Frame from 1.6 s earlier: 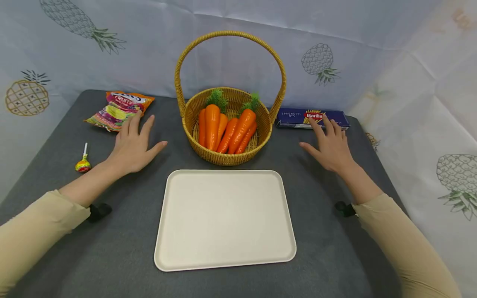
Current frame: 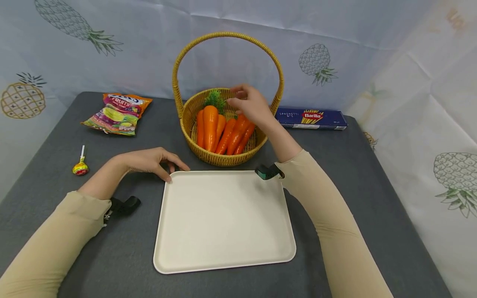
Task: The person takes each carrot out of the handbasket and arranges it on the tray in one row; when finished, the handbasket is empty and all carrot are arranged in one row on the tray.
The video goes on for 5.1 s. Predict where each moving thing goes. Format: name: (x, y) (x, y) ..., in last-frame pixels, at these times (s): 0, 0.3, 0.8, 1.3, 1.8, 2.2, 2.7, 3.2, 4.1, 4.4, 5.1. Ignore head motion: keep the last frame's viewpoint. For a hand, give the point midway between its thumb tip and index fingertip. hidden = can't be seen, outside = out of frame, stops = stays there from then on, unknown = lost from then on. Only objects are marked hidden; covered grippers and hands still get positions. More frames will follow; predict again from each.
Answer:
orange carrot with green top: (210, 125) (210, 125) (210, 125) (211, 126) (210, 127) (210, 127) (211, 124) (214, 121) (211, 112) (204, 126) (188, 162)
right hand: (228, 94) (216, 95) (208, 99) (203, 102) (202, 110) (203, 112) (205, 107) (211, 102) (209, 91) (200, 104) (180, 140)

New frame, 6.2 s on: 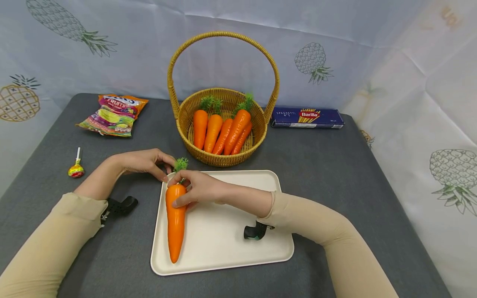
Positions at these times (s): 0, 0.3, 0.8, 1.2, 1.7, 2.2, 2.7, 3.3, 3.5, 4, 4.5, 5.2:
orange carrot with green top: (176, 219) (176, 223) (169, 226) stops
right hand: (168, 199) (167, 204) (164, 204) (165, 203) (168, 201) (174, 193) (181, 169) (205, 126) (214, 117) (226, 95) (231, 82) (235, 89)

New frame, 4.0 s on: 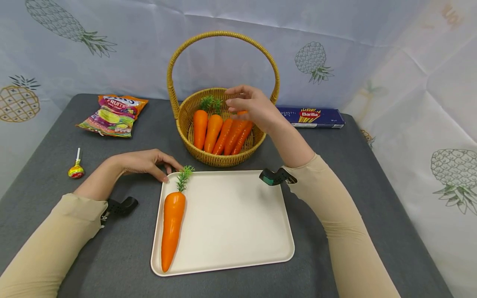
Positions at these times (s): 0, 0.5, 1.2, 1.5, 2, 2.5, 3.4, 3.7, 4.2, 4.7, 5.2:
orange carrot with green top: (238, 130) (238, 130) (238, 130) (238, 130) (237, 129) (237, 130) (236, 130) (236, 129) (235, 128) (231, 125) (229, 118)
right hand: (226, 95) (231, 82) (235, 89) (236, 99) (236, 103) (234, 108) (229, 113) (229, 113) (228, 107) (227, 102) (227, 100)

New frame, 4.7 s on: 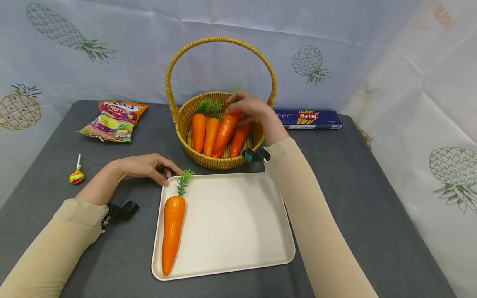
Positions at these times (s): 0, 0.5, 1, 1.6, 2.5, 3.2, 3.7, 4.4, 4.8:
orange carrot with green top: (227, 128) (225, 125) (222, 122) (217, 130) (201, 197) (195, 221) (196, 227) (194, 229) (194, 229)
right hand: (225, 105) (226, 104) (225, 101) (218, 106) (193, 171) (184, 200) (185, 205) stops

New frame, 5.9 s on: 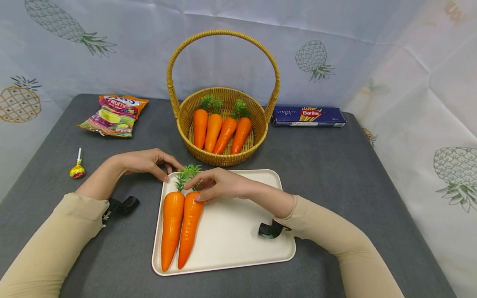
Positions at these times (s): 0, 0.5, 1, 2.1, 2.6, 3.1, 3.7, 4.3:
right hand: (188, 196) (191, 190) (196, 181) (202, 127) (198, 99) (199, 86) (200, 86) (200, 92)

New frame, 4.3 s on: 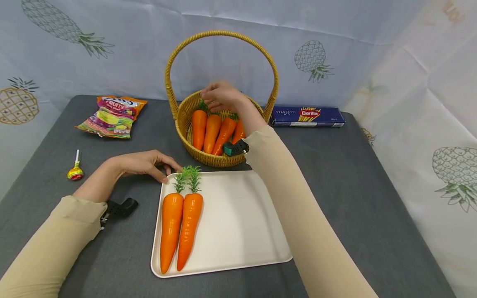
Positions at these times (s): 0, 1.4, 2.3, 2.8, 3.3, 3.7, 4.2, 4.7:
orange carrot with green top: (198, 127) (199, 129) (199, 129) (199, 127) (200, 122) (202, 105) (201, 123) (200, 147)
right hand: (199, 93) (194, 113) (191, 117) (190, 116) (191, 108) (195, 87) (191, 102) (189, 126)

